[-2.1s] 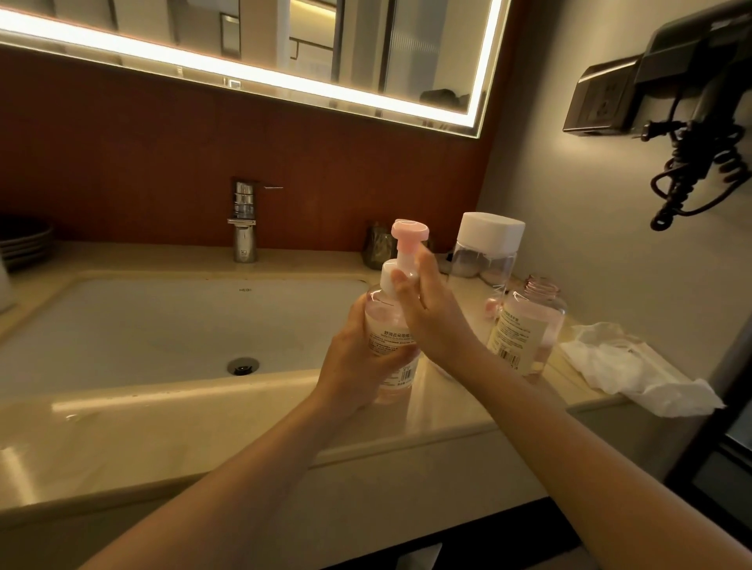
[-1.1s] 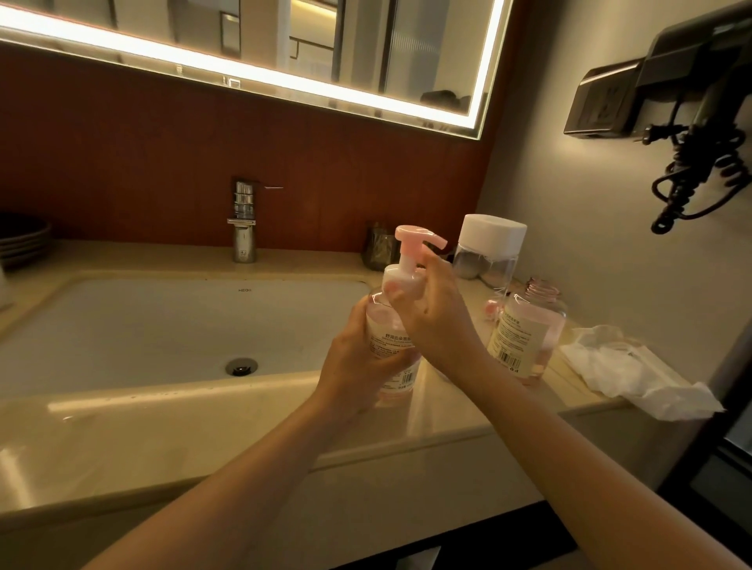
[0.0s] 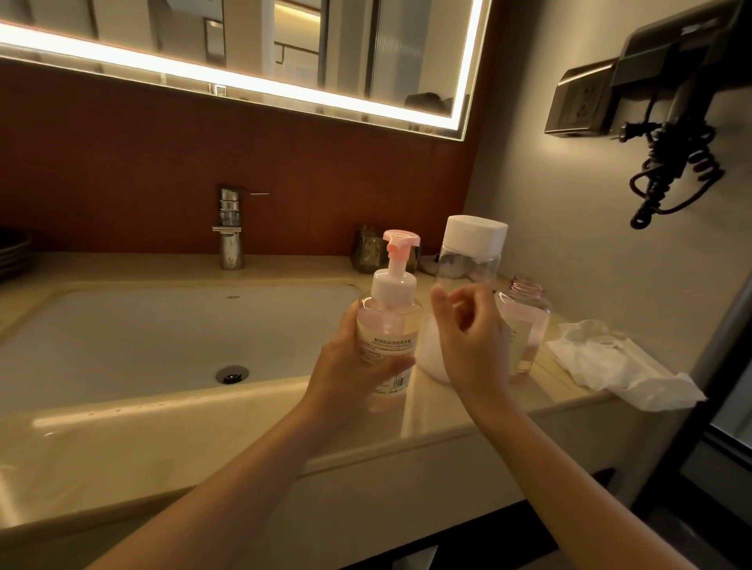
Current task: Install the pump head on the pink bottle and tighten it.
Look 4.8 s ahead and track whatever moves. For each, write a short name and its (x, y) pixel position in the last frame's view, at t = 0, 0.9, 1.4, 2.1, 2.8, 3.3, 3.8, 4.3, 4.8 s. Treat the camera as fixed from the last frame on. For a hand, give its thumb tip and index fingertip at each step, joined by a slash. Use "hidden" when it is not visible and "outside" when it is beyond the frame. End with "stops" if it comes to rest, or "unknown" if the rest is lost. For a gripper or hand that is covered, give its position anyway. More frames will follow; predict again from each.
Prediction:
pink labeled bottle: (388, 347) (430, 314) (432, 307) stops
pink and white pump head: (397, 266) (437, 248) (450, 248) stops
pink labeled bottle: (521, 326) (521, 326) (524, 325) (494, 333) (493, 335) stops
pink and white pump head: (476, 309) (476, 309) (476, 309) (476, 309) (639, 169) (538, 237) (508, 270) stops
left hand: (410, 357)/(379, 298) (431, 329)/(408, 278) (535, 349)/(490, 293) (520, 358)/(479, 296) (517, 363)/(480, 297) (516, 361)/(475, 299) (516, 361)/(476, 304) stops
right hand: (430, 287)/(442, 297) (530, 318)/(515, 330) (536, 320)/(539, 332) (553, 327)/(551, 336) (564, 210)/(550, 231) (488, 263)/(509, 248) (478, 273)/(488, 257) (496, 277)/(503, 256) (493, 263)/(499, 259)

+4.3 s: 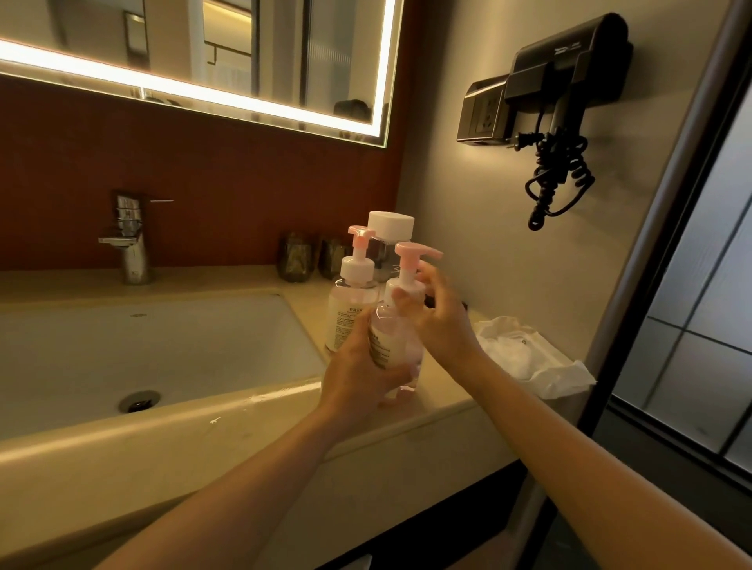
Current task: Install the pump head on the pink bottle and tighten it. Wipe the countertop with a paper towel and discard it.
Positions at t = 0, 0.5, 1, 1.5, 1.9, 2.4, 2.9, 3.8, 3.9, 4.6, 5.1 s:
pink labeled bottle: (348, 313) (348, 313) (348, 313) (348, 313) (348, 313) (348, 313) (360, 299) (424, 290) (419, 302) stops
pink and white pump head: (358, 253) (358, 253) (358, 253) (358, 253) (358, 253) (358, 253) (367, 253) (435, 251) stops
pink labeled bottle: (396, 343) (398, 344) (395, 343) (393, 343) (393, 343) (391, 341) (393, 343) (455, 321) stops
pink and white pump head: (408, 275) (405, 274) (402, 274) (405, 274) (406, 276) (406, 277) (401, 276) (464, 263) stops
tall clear bottle with white cap: (387, 249) (387, 249) (387, 249) (387, 249) (387, 249) (387, 249) (387, 249) (406, 262) stops
white paper towel: (509, 355) (509, 355) (509, 355) (509, 355) (509, 355) (509, 355) (509, 355) (549, 323) (564, 325) (345, 418) (312, 444)
left hand: (421, 364)/(385, 309) (419, 364)/(386, 310) (419, 363)/(387, 308) (419, 363)/(387, 308) (421, 363)/(388, 308) (423, 363)/(392, 307) (423, 357)/(356, 276) (459, 319)/(419, 276) (454, 314)/(431, 282) (364, 349)/(371, 343) (341, 366)/(333, 366)
right hand: (397, 281)/(407, 260) (395, 268)/(404, 263) (402, 277)/(403, 262) (385, 279)/(399, 264) (397, 284)/(422, 273) (389, 296)/(408, 271) (460, 323)/(470, 311) (512, 325)/(508, 329) (516, 313)/(511, 319) (401, 335)/(399, 341) (373, 371)/(378, 369)

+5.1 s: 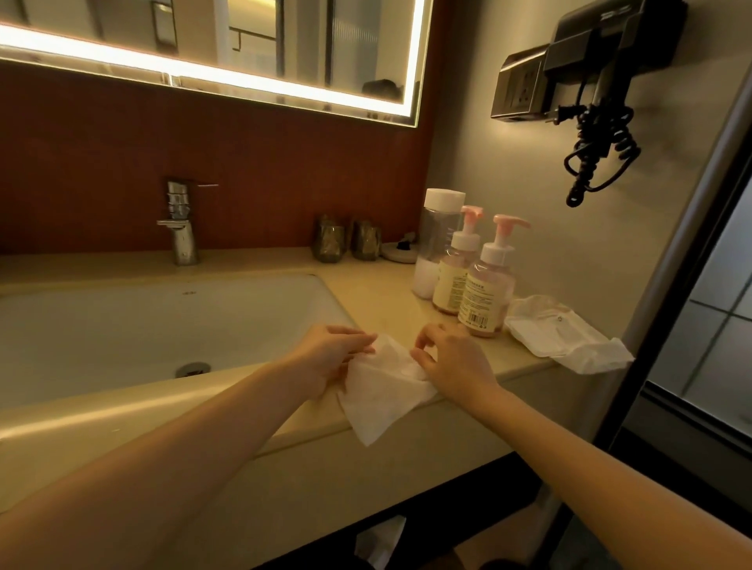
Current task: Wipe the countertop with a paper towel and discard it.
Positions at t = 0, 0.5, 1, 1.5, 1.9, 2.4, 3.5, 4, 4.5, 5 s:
white paper towel: (381, 388) (384, 390) (394, 371) (410, 369) (409, 362) (404, 325) (380, 278) (390, 332) (244, 425) outside
left hand: (382, 338)/(373, 338) (387, 364)/(373, 351) (351, 354)/(365, 320) (380, 376)/(396, 379) (365, 351)/(386, 343) (388, 341)/(385, 348) (369, 295)/(372, 294) (382, 340)/(387, 334) (269, 396)/(266, 405) outside
right hand: (411, 343)/(416, 342) (404, 362)/(409, 360) (456, 344)/(464, 346) (409, 356)/(410, 355) (428, 332)/(429, 327) (413, 339)/(419, 340) (386, 298)/(393, 299) (404, 343)/(416, 348) (311, 384)/(324, 387) outside/(20, 447)

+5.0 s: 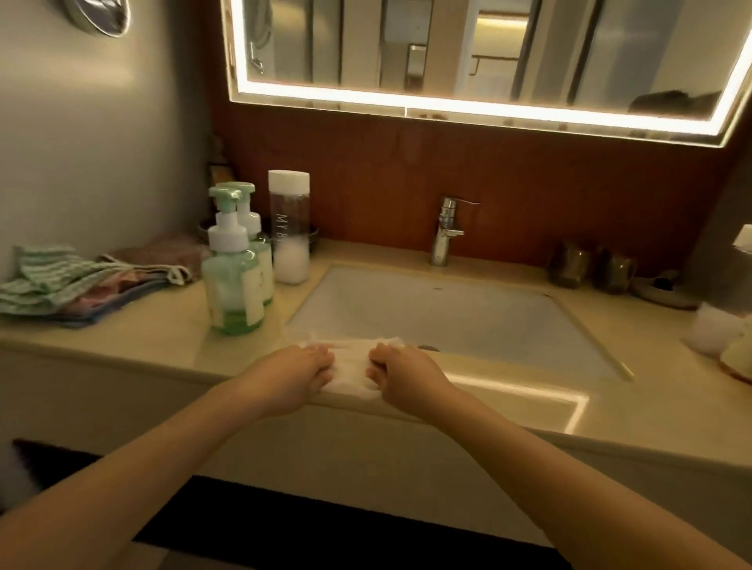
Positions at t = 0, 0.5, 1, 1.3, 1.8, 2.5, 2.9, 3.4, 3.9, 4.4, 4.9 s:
white paper towel: (350, 367) (261, 340) (268, 323) (278, 309) (276, 294) (229, 333) (216, 348) (477, 381) (722, 437) (718, 442) outside
left hand: (340, 364)/(339, 359) (248, 340)/(245, 339) (249, 314)/(247, 312) (255, 307)/(254, 304) (256, 293)/(256, 286) (222, 324)/(219, 325) (209, 351)/(221, 337) (465, 375)/(460, 369) (708, 427)/(685, 426) (675, 396)/(679, 399) outside
right hand: (371, 358)/(375, 367) (276, 338)/(275, 343) (272, 308)/(278, 310) (279, 296)/(279, 296) (270, 284)/(264, 279) (245, 332)/(241, 323) (234, 347)/(238, 341) (490, 381)/(482, 366) (749, 443)/(732, 442) outside outside

